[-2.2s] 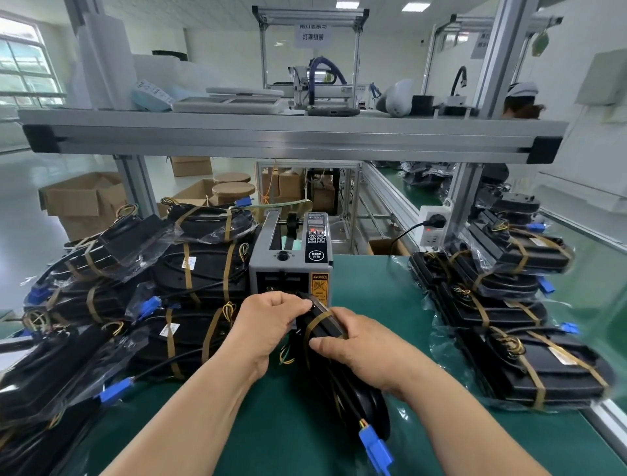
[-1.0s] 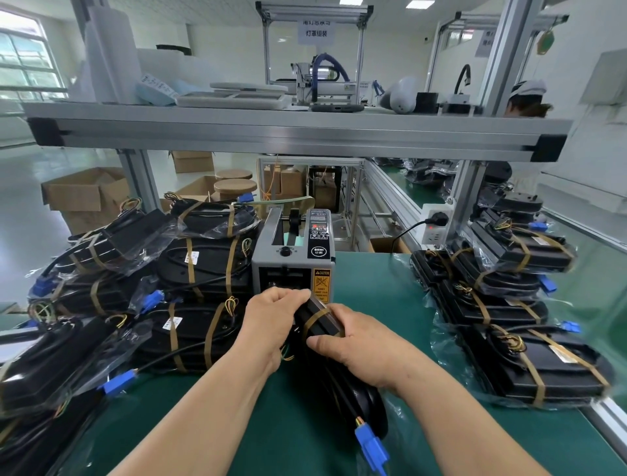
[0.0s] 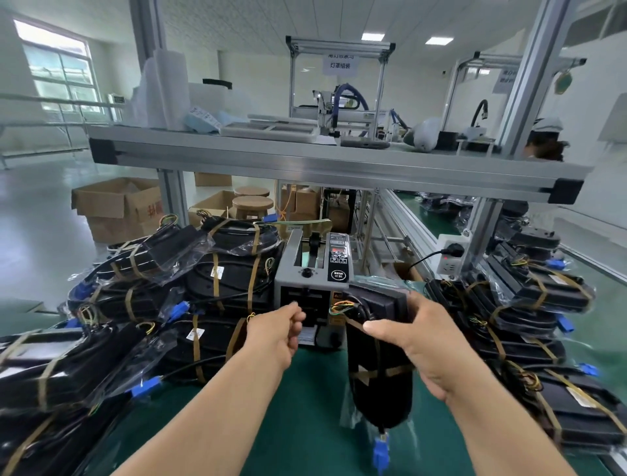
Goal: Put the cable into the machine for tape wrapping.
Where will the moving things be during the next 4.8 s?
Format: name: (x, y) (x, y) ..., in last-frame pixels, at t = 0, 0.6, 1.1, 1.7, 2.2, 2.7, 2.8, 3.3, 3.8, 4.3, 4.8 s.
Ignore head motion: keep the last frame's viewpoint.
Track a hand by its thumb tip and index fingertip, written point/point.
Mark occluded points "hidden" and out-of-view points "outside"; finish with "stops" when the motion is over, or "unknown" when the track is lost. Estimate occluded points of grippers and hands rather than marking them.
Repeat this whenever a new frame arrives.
black taped lamp unit with cable and blue connector: (379, 353) (381, 367) (374, 376) (376, 381) (373, 381) (372, 380) (372, 380) (375, 380) (373, 380) stops
left hand: (297, 304)/(301, 310) (309, 301)/(307, 306) (366, 335)/(362, 344) (370, 333)/(372, 340) (367, 335)/(366, 344) (364, 335)/(363, 342) (363, 335)/(361, 341) (367, 337)/(365, 345) (364, 335)/(363, 341) (365, 321)/(346, 311) (346, 330)/(318, 313)
right hand: (363, 333)/(369, 312) (371, 390)/(385, 328) (364, 410)/(368, 339) (363, 410)/(363, 339) (362, 412)/(362, 341) (362, 412)/(361, 341) (361, 411)/(360, 340) (363, 411)/(361, 340) (361, 413)/(360, 340) (360, 410)/(358, 335) (361, 420)/(359, 344)

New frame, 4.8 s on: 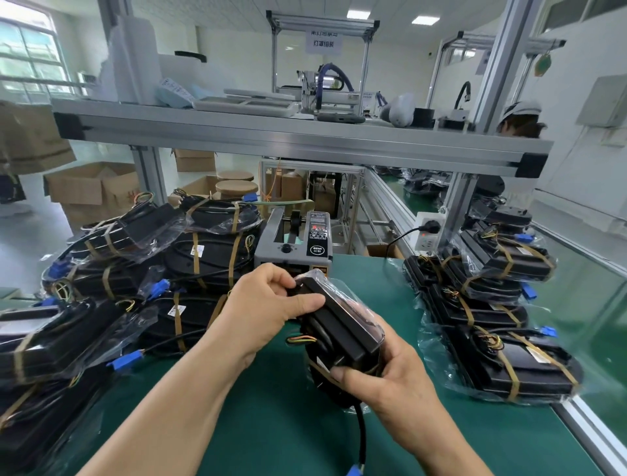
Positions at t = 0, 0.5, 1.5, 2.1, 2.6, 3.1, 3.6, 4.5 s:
black taped lamp unit with cable and blue connector: (343, 341) (319, 338) (324, 369) (329, 368) (336, 378) (342, 390) (342, 394) (337, 388)
left hand: (321, 298)/(295, 284) (354, 324)/(339, 288) (371, 392)/(352, 328) (283, 275)/(284, 279) (332, 320)/(325, 336) (365, 365)/(361, 379) (363, 367)/(355, 383) (355, 367)/(350, 353)
right hand: (334, 377)/(331, 308) (328, 402)/(325, 335) (361, 351)/(360, 358) (374, 351)/(374, 361) (370, 354)/(373, 368) (369, 358)/(367, 365) (366, 361)/(362, 367) (367, 361)/(362, 368)

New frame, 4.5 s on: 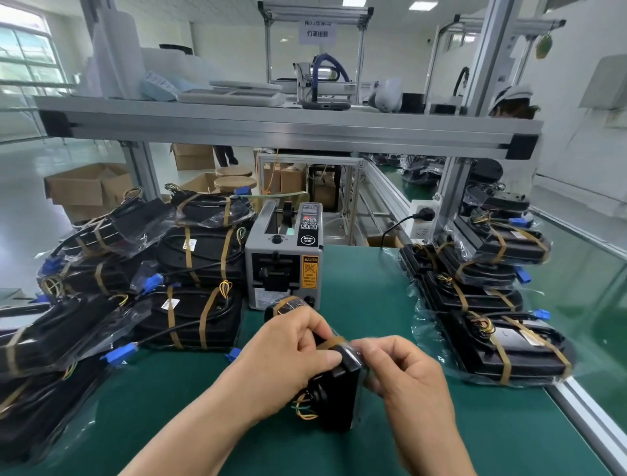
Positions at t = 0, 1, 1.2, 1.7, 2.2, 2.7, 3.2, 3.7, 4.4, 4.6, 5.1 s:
black taped lamp unit with cable and blue connector: (323, 373) (319, 368) (313, 359) (313, 357) (317, 357) (313, 360) (313, 361) (311, 361) (315, 362) (315, 360) (329, 357)
left hand: (341, 352)/(335, 338) (322, 331)/(310, 330) (268, 262)/(272, 267) (276, 268)/(275, 271) (289, 285)/(284, 293) (295, 299)/(293, 306) (298, 300)/(292, 308) (296, 302)/(287, 310) (288, 294)/(286, 302) (281, 297)/(285, 302) (263, 305)/(260, 299)
right hand: (353, 345)/(349, 352) (298, 291)/(308, 302) (303, 288)/(310, 301) (303, 287)/(310, 301) (306, 287)/(313, 302) (301, 288)/(308, 303) (300, 289)/(309, 304) (298, 289)/(305, 304) (286, 285)/(309, 303) (281, 296)/(305, 303) (307, 295)/(314, 297)

